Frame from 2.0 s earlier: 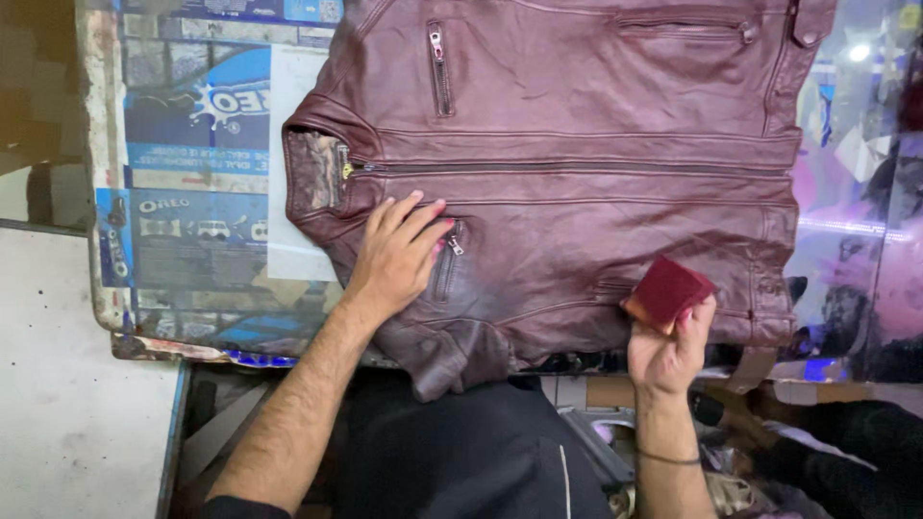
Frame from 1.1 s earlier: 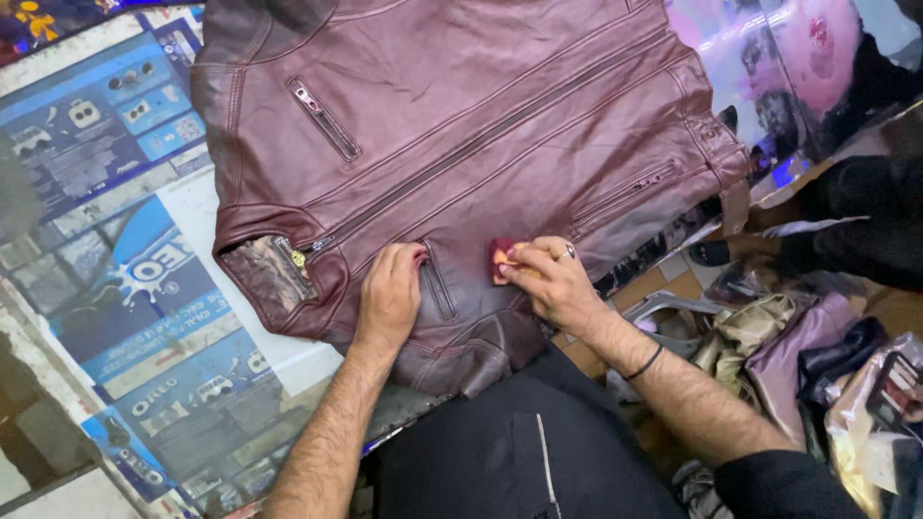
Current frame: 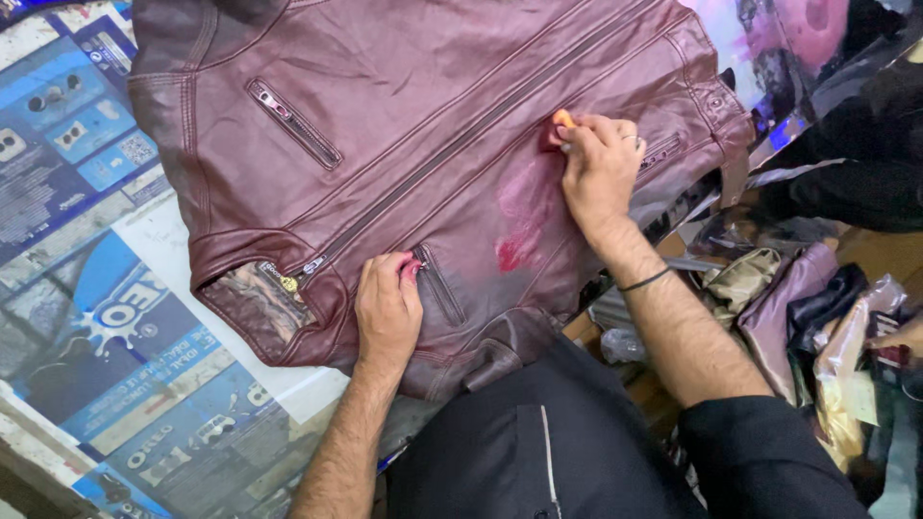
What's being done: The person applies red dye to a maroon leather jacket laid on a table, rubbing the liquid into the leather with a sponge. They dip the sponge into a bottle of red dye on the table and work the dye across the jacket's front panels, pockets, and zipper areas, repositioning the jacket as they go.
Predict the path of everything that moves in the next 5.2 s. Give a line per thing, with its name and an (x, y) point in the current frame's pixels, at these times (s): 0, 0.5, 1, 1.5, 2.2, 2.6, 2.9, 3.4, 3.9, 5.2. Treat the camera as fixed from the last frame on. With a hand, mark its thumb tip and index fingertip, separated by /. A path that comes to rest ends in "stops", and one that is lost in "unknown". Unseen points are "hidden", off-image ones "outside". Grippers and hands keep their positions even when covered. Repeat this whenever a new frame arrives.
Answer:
dye-stained orange sponge: (558, 130) (498, 231) (588, 122) (532, 145) (567, 164) (530, 141) (540, 130) (471, 195) (468, 185) (517, 202)
left hand: (414, 265)/(407, 254) (412, 266)/(414, 251) (444, 239)/(461, 191) (459, 178)/(461, 115) (441, 189)/(468, 134) (433, 185)/(446, 128) (435, 181)/(448, 125) (424, 185)/(448, 127) (398, 188)/(431, 133) (416, 274)/(412, 262)
right hand: (557, 160)/(544, 157) (539, 211)/(522, 202) (587, 150)/(574, 141) (553, 156)/(544, 147) (562, 179)/(558, 184) (529, 164)/(531, 152) (541, 159)/(536, 143) (496, 202)/(485, 187) (474, 207)/(466, 194) (526, 223)/(510, 212)

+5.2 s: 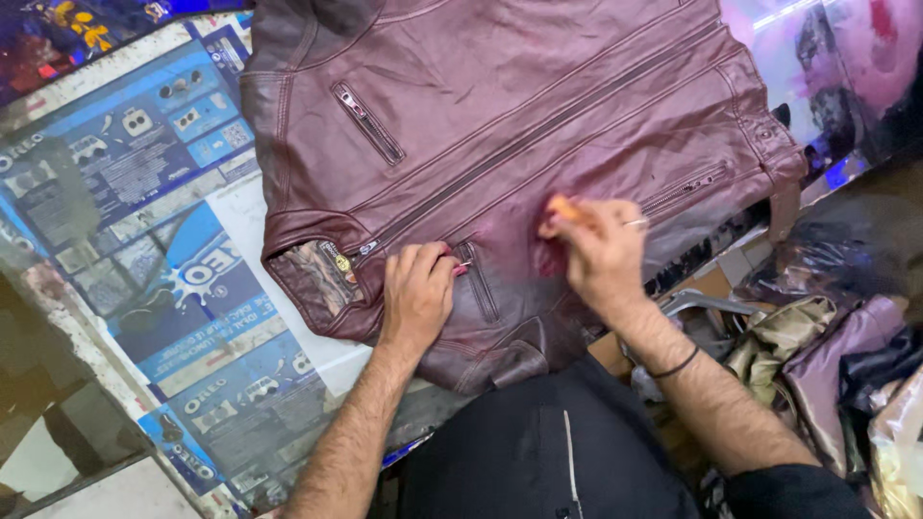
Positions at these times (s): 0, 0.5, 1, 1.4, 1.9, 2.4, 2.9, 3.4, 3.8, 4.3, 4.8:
dye-stained orange sponge: (560, 215) (504, 205) (516, 244) (581, 214) (628, 136) (686, 152) (674, 181) (679, 164) (719, 111) (643, 157) (724, 153)
left hand: (456, 273)/(455, 262) (460, 280)/(456, 272) (462, 281)/(457, 274) (456, 282)/(455, 273) (457, 275)/(454, 271) (457, 280)/(457, 273) (468, 273)/(462, 259) (556, 315)/(507, 270) stops
right hand: (566, 236)/(552, 224) (511, 232)/(497, 232) (532, 261)/(503, 261) (586, 228)/(570, 224) (616, 157)/(613, 143) (690, 172)/(679, 163) (688, 197)/(669, 195) (710, 173)/(689, 169) (724, 123)/(702, 125) (669, 159)/(648, 161) (745, 167)/(737, 157)

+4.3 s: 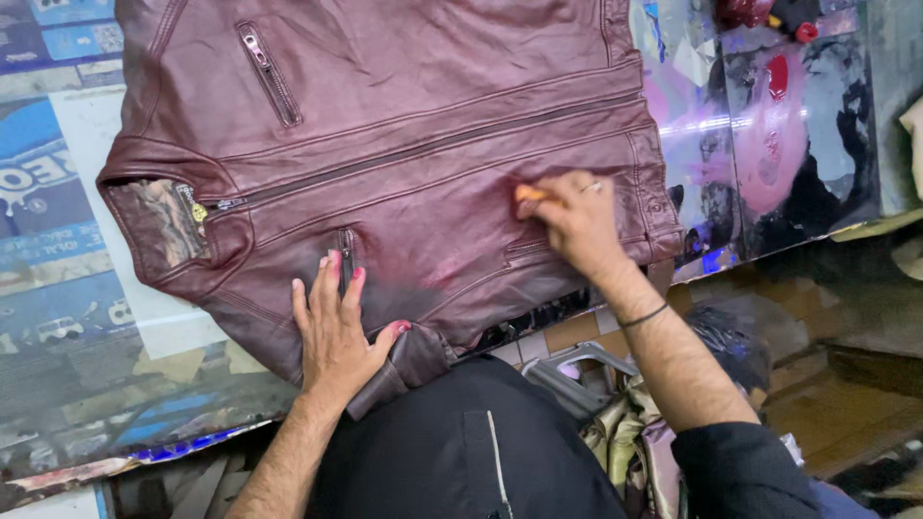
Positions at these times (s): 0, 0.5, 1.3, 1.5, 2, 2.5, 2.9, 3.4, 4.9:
dye-stained orange sponge: (528, 198) (601, 216) (596, 241) (614, 239) (494, 269) (521, 242) (458, 270) (504, 227) (614, 222)
right hand: (550, 206)/(531, 203) (615, 234)/(610, 223) (599, 260)/(600, 248) (603, 260)/(605, 249) (514, 285)/(505, 273) (520, 265)/(522, 248) (482, 278)/(469, 267) (506, 253)/(492, 238) (615, 245)/(606, 229)

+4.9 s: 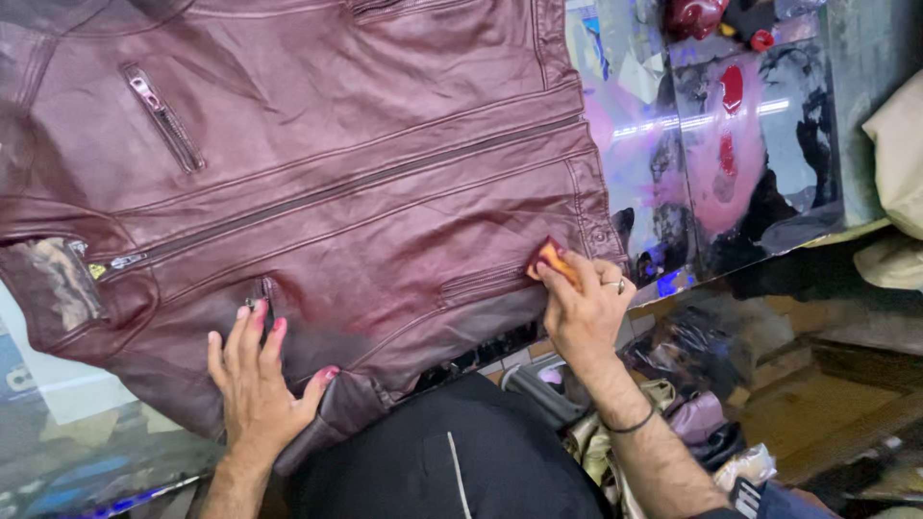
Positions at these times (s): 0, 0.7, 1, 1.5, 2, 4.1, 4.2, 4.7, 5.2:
dye-stained orange sponge: (551, 259) (583, 187) (574, 187) (575, 203) (551, 166) (758, 166) (744, 160) (735, 157) (775, 151)
right hand: (553, 284)/(542, 267) (584, 213)/(562, 206) (580, 212)/(560, 207) (599, 218)/(570, 211) (576, 181)/(551, 172) (753, 173)/(769, 154) (737, 175)/(748, 158) (729, 171)/(731, 153) (757, 172)/(766, 150)

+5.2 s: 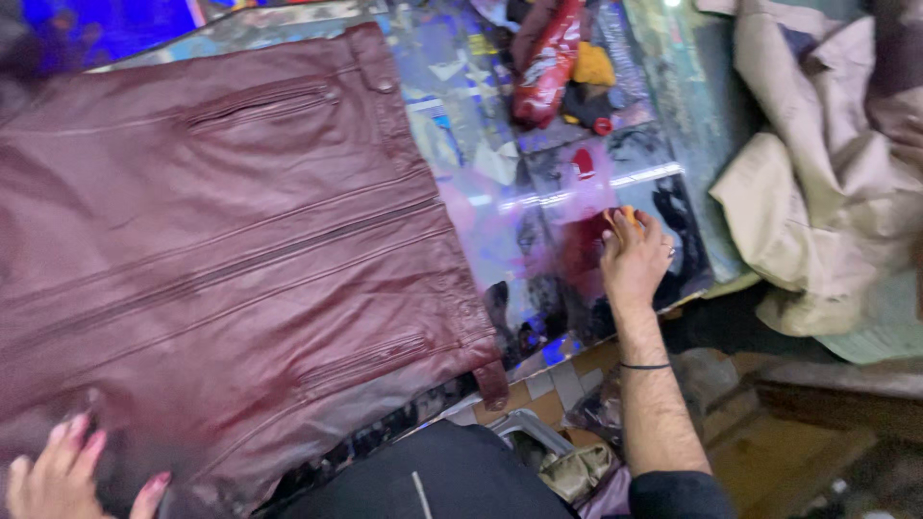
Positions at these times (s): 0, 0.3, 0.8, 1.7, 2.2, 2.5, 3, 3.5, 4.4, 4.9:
dye-stained orange sponge: (617, 221) (589, 234) (367, 376) (58, 479) (82, 448) (172, 426) (204, 428) (188, 447) (114, 454) (51, 506)
left hand: (160, 465)/(90, 419) (160, 468)/(80, 434) (53, 466)/(7, 427) outside outside outside outside/(3, 484) outside outside outside
right hand: (607, 240)/(610, 220) (592, 251)/(591, 235) (394, 369)/(368, 351) (98, 462)/(62, 463) (109, 462)/(76, 454) (183, 461)/(152, 447) (204, 467)/(182, 462) (191, 477)/(166, 465) (123, 481)/(102, 476) outside

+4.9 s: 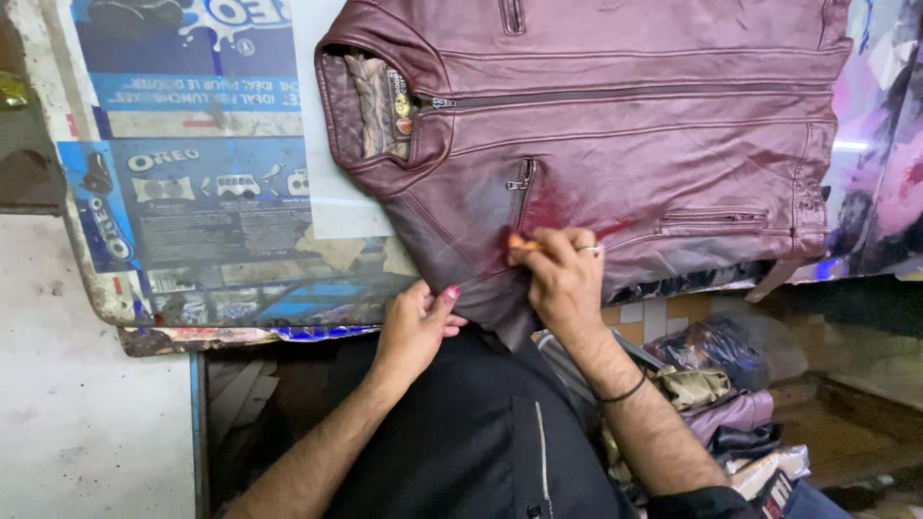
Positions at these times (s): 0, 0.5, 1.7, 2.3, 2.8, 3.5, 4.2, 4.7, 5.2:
dye-stained orange sponge: (518, 245) (496, 263) (576, 183) (577, 176) (577, 178) (585, 144) (504, 148) (568, 145) (574, 138)
left hand: (454, 287)/(452, 297) (449, 290)/(458, 286) (444, 292)/(453, 288) (443, 294)/(451, 289) (462, 294)/(436, 300) (519, 204)/(505, 197) (510, 218)/(506, 221) (519, 211)/(503, 197) (519, 200)/(507, 201)
right hand: (525, 268)/(506, 258) (512, 276)/(511, 261) (570, 214)/(560, 198) (577, 198)/(567, 185) (572, 201)/(571, 183) (567, 161)/(574, 148) (512, 161)/(511, 149) (572, 157)/(577, 145) (558, 162)/(558, 146)

